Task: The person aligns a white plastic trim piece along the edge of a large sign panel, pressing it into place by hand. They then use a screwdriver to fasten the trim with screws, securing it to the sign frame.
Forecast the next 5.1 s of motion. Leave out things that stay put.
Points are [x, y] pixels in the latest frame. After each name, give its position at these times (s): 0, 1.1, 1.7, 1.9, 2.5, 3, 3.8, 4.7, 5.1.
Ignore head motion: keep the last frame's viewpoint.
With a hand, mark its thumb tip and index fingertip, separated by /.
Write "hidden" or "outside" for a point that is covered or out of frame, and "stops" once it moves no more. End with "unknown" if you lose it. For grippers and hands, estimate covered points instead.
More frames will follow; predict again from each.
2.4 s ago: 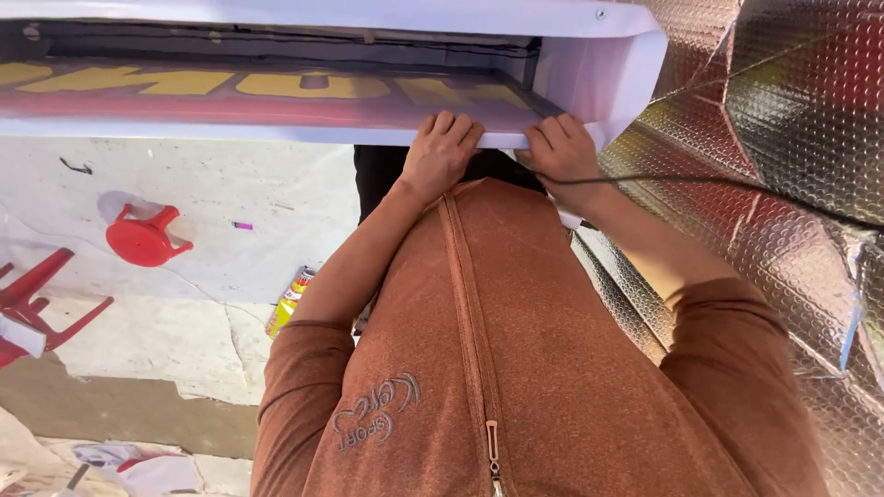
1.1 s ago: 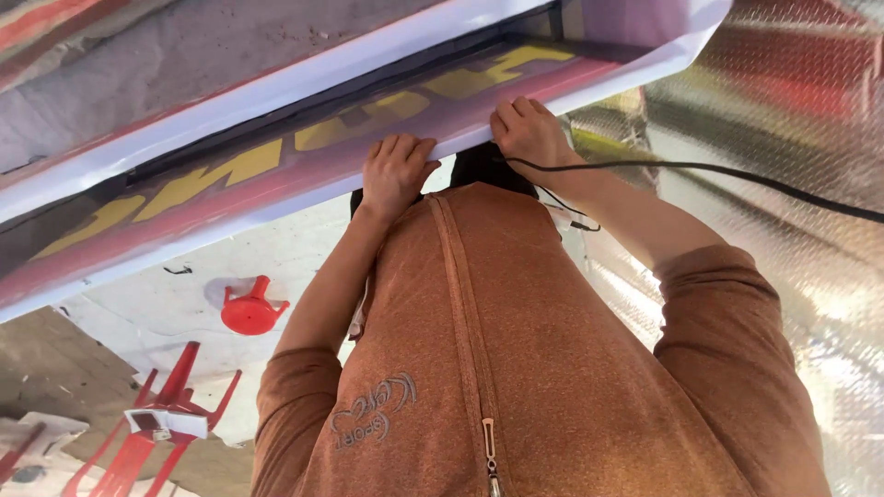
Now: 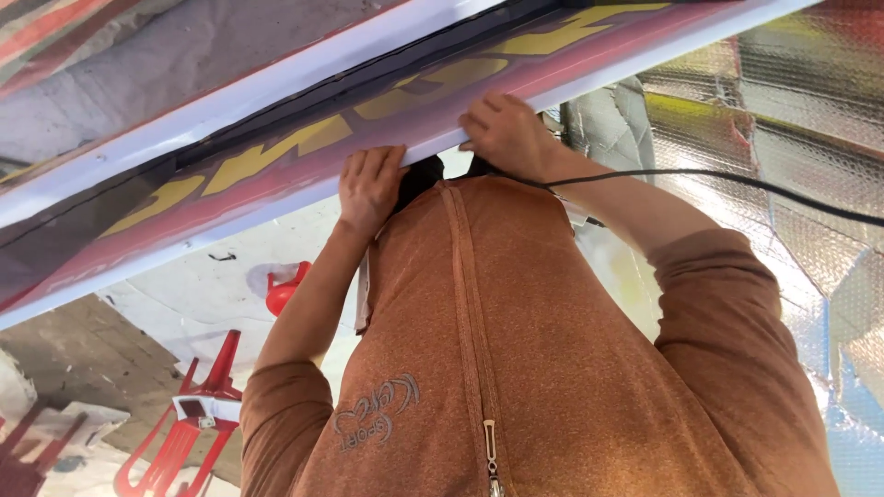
long sign box with white trim and yellow lettering: [304, 131] [326, 145] [241, 165] [228, 164] [228, 157] [228, 158] [228, 157] [194, 172] [214, 167]
left hand: [408, 161]/[401, 148] [405, 160]/[398, 147] [262, 224]/[247, 211] [254, 215]/[254, 206] [268, 216]/[260, 200] [270, 221]/[268, 201] [262, 212]/[274, 203] [199, 251]/[185, 235] [211, 246]/[184, 238]
right hand: [456, 144]/[462, 121] [403, 167]/[415, 139] [291, 213]/[277, 193] [270, 211]/[265, 199] [270, 214]/[262, 191] [272, 225]/[278, 195] [259, 223]/[293, 194] [201, 246]/[211, 225] [233, 241]/[238, 216]

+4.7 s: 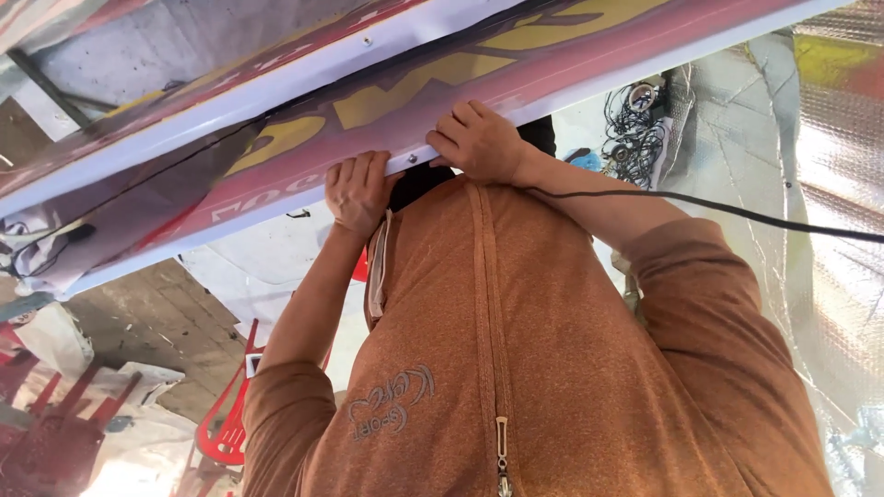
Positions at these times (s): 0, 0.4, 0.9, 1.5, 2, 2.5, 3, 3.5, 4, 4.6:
long sign box with white trim and yellow lettering: [421, 76] [421, 78] [450, 75] [456, 78] [448, 84] [444, 89] [434, 82] [405, 96] [391, 99] [400, 105]
left hand: [404, 171]/[386, 154] [407, 169]/[380, 159] [408, 175]/[379, 166] [408, 174]/[376, 164] [410, 172]/[382, 155] [405, 168]/[367, 167] [400, 162]/[361, 157] [398, 169]/[365, 154] [309, 97]/[288, 57] [308, 77]/[286, 60]
right hand: [424, 161]/[434, 137] [424, 165]/[433, 137] [468, 159]/[477, 118] [463, 161]/[469, 124] [454, 159]/[472, 129] [455, 155]/[477, 123] [429, 155]/[444, 127] [420, 167]/[430, 129] [382, 122]/[403, 122] [347, 89]/[338, 36]

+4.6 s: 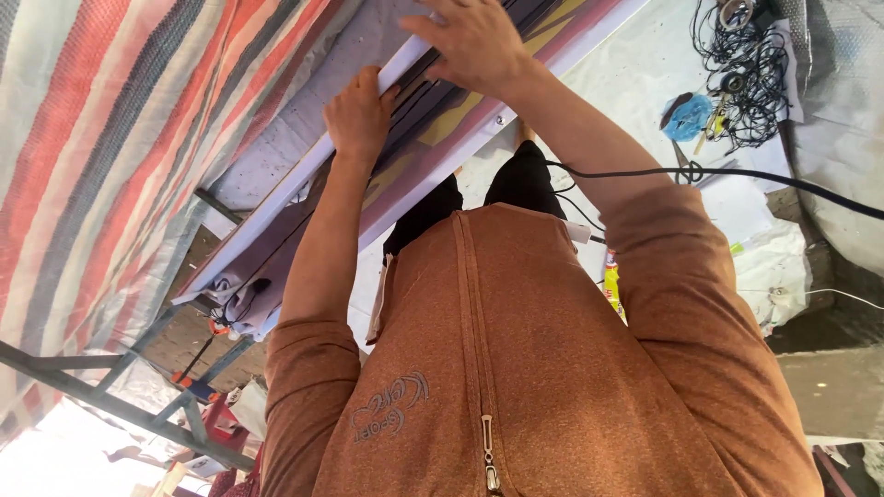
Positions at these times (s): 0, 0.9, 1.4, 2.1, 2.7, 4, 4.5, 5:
long sign box with white trim and yellow lettering: [477, 76] [473, 76] [480, 63] [474, 63] [472, 61] [472, 66] [468, 65] [468, 58]
left hand: [395, 88]/[375, 80] [372, 117]/[355, 104] [358, 139]/[335, 95] [344, 157]/[318, 111] [327, 166]/[307, 158] [290, 208]/[274, 181] [274, 215]/[264, 205] [298, 198]/[281, 189]
right hand: [428, 76]/[410, 27] [388, 100]/[377, 81] [391, 80]/[385, 73] [364, 124]/[355, 99] [342, 146]/[335, 127] [302, 192]/[297, 172] [299, 175]/[294, 174] [336, 161]/[318, 133]

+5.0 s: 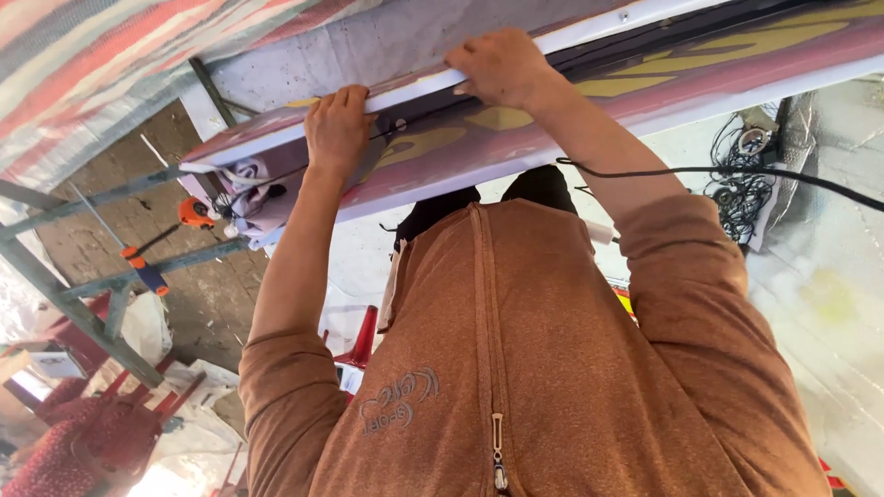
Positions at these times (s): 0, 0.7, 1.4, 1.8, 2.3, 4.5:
long sign box with white trim and yellow lettering: [628, 62] [627, 69] [621, 66] [616, 74] [618, 73] [605, 79]
left hand: [373, 116]/[363, 98] [422, 96]/[412, 78] [453, 83]/[445, 62] [470, 80]/[465, 41] [474, 77]/[466, 60] [531, 52]/[529, 31]
right hand: [449, 96]/[441, 60] [464, 86]/[454, 51] [489, 72]/[484, 44] [488, 61]/[496, 48] [518, 61]/[529, 35] [622, 38]/outside

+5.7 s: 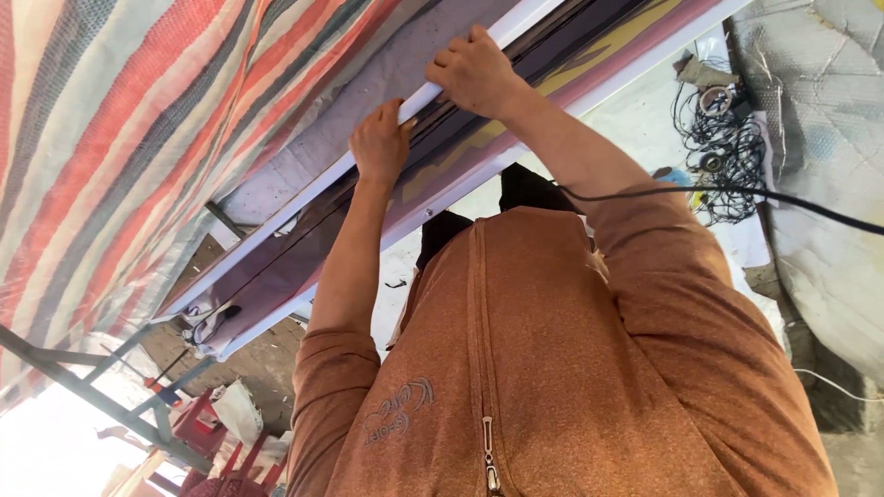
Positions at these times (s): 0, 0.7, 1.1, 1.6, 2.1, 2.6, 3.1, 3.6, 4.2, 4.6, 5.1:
long sign box with white trim and yellow lettering: [435, 131] [445, 128] [461, 116] [472, 104] [482, 101] [480, 105] [492, 108] [490, 118] [481, 106] [506, 100] [515, 83]
left hand: [414, 119]/[401, 108] [428, 104]/[415, 97] [458, 76]/[444, 65] [479, 57]/[470, 37] [480, 59]/[469, 44] [496, 44]/[485, 27] [499, 41]/[486, 26] [500, 40]/[486, 24] [496, 50]/[489, 35] [556, 8]/outside outside
right hand: [441, 79]/[444, 75] [475, 52]/[474, 47] [476, 69]/[459, 42] [495, 39]/[505, 22] [522, 18]/outside [531, 8]/outside [550, 86]/[541, 43] [556, 82]/[556, 75] outside outside outside

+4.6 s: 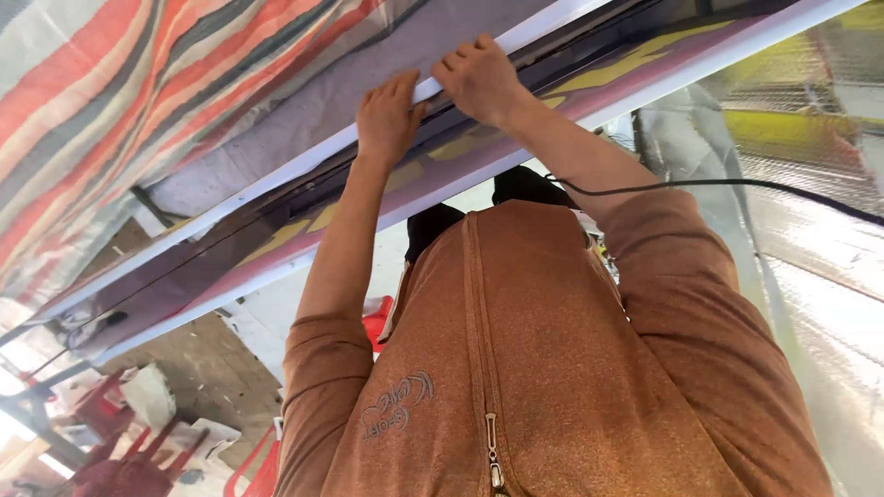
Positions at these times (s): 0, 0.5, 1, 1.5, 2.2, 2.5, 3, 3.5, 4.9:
long sign box with white trim and yellow lettering: [366, 179] [374, 167] [381, 167] [391, 166] [400, 162] [397, 156] [404, 157] [431, 143] [457, 128]
left hand: [419, 107]/[411, 80] [426, 97]/[411, 90] [455, 82]/[444, 66] [452, 83]/[444, 72] [483, 64]/[472, 52] [486, 64]/[474, 51] [518, 53]/[501, 7] [541, 36]/[535, 16] [599, 2]/outside
right hand: [449, 75]/[447, 73] [470, 75]/[474, 49] [470, 78]/[461, 48] [507, 49]/[512, 28] [526, 38]/[532, 21] unknown

